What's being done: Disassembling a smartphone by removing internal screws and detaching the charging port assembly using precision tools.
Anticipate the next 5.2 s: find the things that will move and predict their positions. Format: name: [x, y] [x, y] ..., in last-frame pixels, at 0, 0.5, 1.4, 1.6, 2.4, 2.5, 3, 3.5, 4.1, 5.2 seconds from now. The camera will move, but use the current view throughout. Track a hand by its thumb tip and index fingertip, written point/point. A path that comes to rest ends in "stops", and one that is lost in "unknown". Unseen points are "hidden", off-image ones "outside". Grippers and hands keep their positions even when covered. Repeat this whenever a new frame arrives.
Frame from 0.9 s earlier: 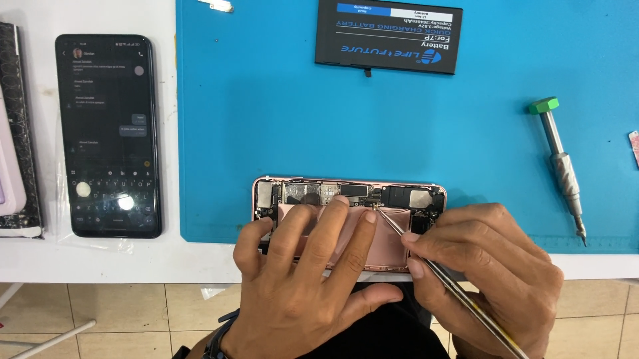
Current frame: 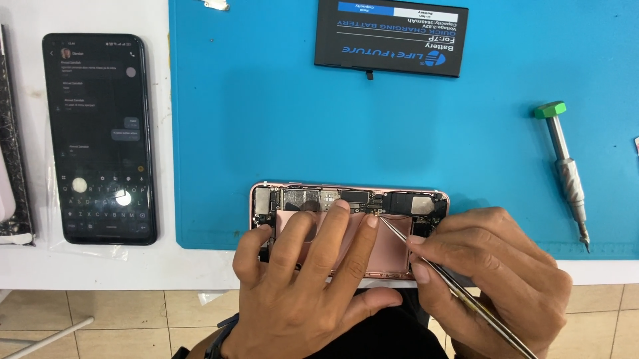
left hand: [406, 301]/[369, 219] [407, 300]/[371, 220] [407, 300]/[370, 220] [407, 299]/[369, 220] [406, 297]/[359, 216] [406, 295]/[359, 218] [406, 294]/[362, 225] [408, 290]/[364, 221] [405, 288]/[368, 220] [402, 319]/[367, 213]
right hand: [414, 255]/[413, 246] [414, 258]/[417, 251] [418, 260]/[428, 256] [414, 260]/[424, 255] [414, 253]/[422, 248] [415, 252]/[421, 249] [412, 254]/[419, 249] [411, 256]/[415, 246] [409, 259]/[410, 247] [412, 258]/[419, 257]

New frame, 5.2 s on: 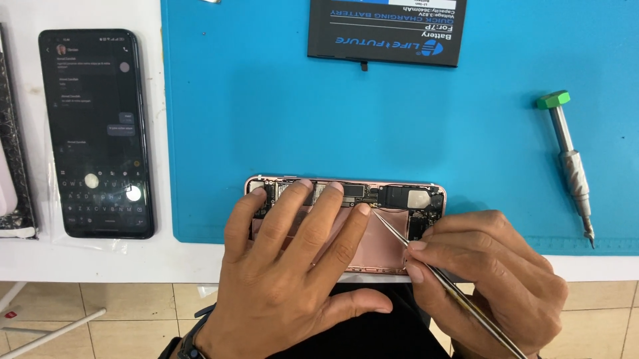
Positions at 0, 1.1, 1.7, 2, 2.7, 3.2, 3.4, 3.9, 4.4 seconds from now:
metal tweezers: [454, 290] [459, 293] [498, 208] [477, 186] stops
silver screwdriver with green cap: [570, 165] [570, 165] [570, 165] [570, 165] outside outside outside outside outside
left hand: [396, 313]/[363, 208] [393, 312]/[354, 208] [403, 294]/[362, 213] [410, 284]/[359, 214] [390, 276]/[359, 202] stops
right hand: [408, 253]/[415, 252] [424, 268]/[441, 262] [527, 172]/[494, 170] [530, 166]/[564, 145] outside outside outside outside outside

